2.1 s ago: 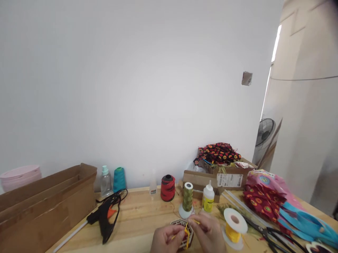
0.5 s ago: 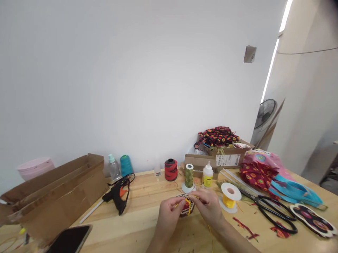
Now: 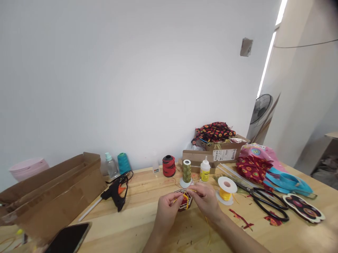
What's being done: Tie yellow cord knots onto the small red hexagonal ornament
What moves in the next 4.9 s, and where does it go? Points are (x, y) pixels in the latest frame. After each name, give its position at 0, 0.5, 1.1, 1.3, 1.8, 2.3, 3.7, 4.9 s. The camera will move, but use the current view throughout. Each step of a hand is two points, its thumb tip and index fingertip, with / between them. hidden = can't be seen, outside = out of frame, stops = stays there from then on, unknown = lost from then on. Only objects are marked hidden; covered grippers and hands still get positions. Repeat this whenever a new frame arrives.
red hexagonal lattice ornament: (184, 200) (183, 201) (183, 199) (184, 200) (184, 200) (183, 199) (184, 200) (191, 201)
yellow cord: (187, 197) (187, 198) (187, 196) (187, 197) (187, 197) (186, 196) (187, 198) (194, 199)

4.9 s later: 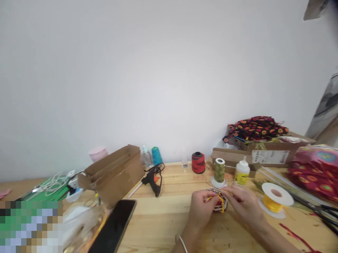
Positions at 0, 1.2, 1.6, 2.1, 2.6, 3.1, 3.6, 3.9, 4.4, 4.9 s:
red hexagonal lattice ornament: (218, 201) (210, 198) stops
yellow cord: (222, 199) (214, 197) (212, 196) (209, 194) (209, 194) (210, 194) (210, 195) (209, 194) (213, 200) (225, 189)
left hand: (211, 197)/(215, 197) (213, 196)/(216, 195) (210, 193)/(212, 194) (209, 192)/(211, 195) (209, 191)/(211, 194) (208, 192)/(211, 192) (207, 192)/(209, 191) (208, 192)/(207, 188) (209, 193)/(206, 185) (208, 193)/(205, 186)
right hand: (216, 192)/(212, 192) (216, 189)/(212, 192) (215, 188)/(214, 194) (210, 194)/(204, 191) (210, 195)/(205, 192) (211, 194)/(208, 194) (211, 194)/(208, 197) (211, 194)/(207, 195) (211, 192)/(210, 198) (263, 175)/(266, 192)

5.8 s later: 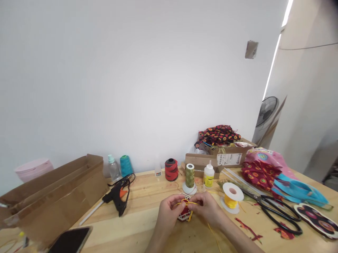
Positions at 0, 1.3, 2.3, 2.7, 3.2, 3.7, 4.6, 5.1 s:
red hexagonal lattice ornament: (184, 209) (184, 207) (185, 205) (183, 202) (182, 204) (185, 208) stops
yellow cord: (191, 204) (190, 206) (189, 197) (188, 201) (190, 204) (189, 209) stops
left hand: (187, 202)/(186, 197) (189, 204)/(191, 207) (186, 200)/(189, 199) (184, 199)/(188, 199) (188, 206)/(191, 204) (188, 207)/(191, 208) (188, 206)/(190, 206) (191, 208)/(192, 212)
right hand: (188, 204)/(186, 208) (190, 197)/(189, 200) (196, 189)/(194, 190) (196, 193)/(194, 197) (197, 191)/(194, 192) (192, 199)/(185, 192) (189, 200)/(189, 205) (190, 199)/(190, 204)

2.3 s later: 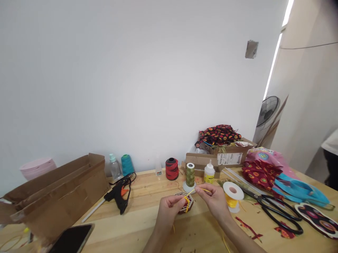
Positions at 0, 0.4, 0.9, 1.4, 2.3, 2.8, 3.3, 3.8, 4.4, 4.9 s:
yellow cord: (190, 195) (188, 200) (191, 202) (190, 207) (188, 205) (189, 208) (189, 207) (189, 207) (189, 203) (187, 204)
left hand: (186, 198)/(189, 197) (184, 198)/(189, 198) (188, 205)/(191, 202) (188, 205)/(191, 206) (188, 205)/(190, 205) (191, 207)/(193, 210) (189, 206)/(192, 207) (187, 206)/(190, 206) (185, 201)/(187, 201) (187, 200)/(188, 204)
right hand: (196, 188)/(194, 189) (196, 192)/(194, 196) (197, 190)/(194, 191) (192, 198)/(185, 190) (189, 199)/(189, 203) (190, 197)/(190, 203) (189, 198)/(190, 203) (190, 196)/(191, 204) (193, 198)/(186, 194) (188, 203)/(182, 201)

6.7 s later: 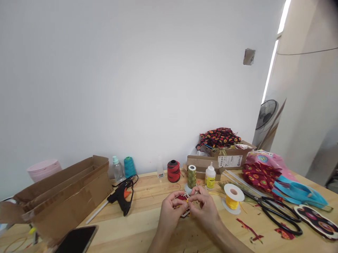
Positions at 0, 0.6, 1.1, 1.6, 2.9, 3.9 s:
yellow cord: (187, 201) (190, 207) (192, 209) (192, 206) (191, 202) (190, 199)
left hand: (189, 202)/(185, 193) (188, 204)/(183, 195) (188, 203)/(186, 194) (190, 204)/(192, 204) (191, 205)/(192, 205) (187, 200)/(190, 201)
right hand: (190, 201)/(187, 203) (193, 207)/(193, 212) (196, 221)/(193, 196) (191, 205)/(189, 209) (198, 193)/(194, 194) (201, 189)/(198, 192)

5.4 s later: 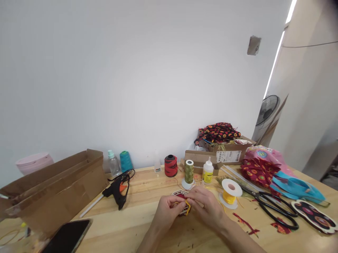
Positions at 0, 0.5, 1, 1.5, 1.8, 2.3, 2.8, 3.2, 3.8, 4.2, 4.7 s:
yellow cord: (187, 204) (186, 199) (187, 199) (188, 202) (188, 202) (189, 201) (187, 198) (183, 194) (186, 199) (186, 198) (188, 202)
left hand: (187, 202)/(190, 203) (188, 201)/(190, 199) (189, 200)/(191, 200) (189, 200)/(190, 202) (187, 199)/(189, 199) (188, 199)/(190, 200) (185, 197)/(186, 199) (187, 197)/(189, 204) (185, 198)/(189, 195) (186, 198)/(185, 186) (188, 199)/(188, 190)
right hand: (190, 201)/(183, 198) (190, 196)/(187, 200) (191, 194)/(189, 201) (191, 195)/(190, 201) (191, 193)/(190, 199) (191, 194)/(192, 200) (191, 197)/(184, 184) (188, 202)/(183, 191) (189, 200)/(186, 201) (189, 198)/(184, 201) (189, 196)/(189, 204)

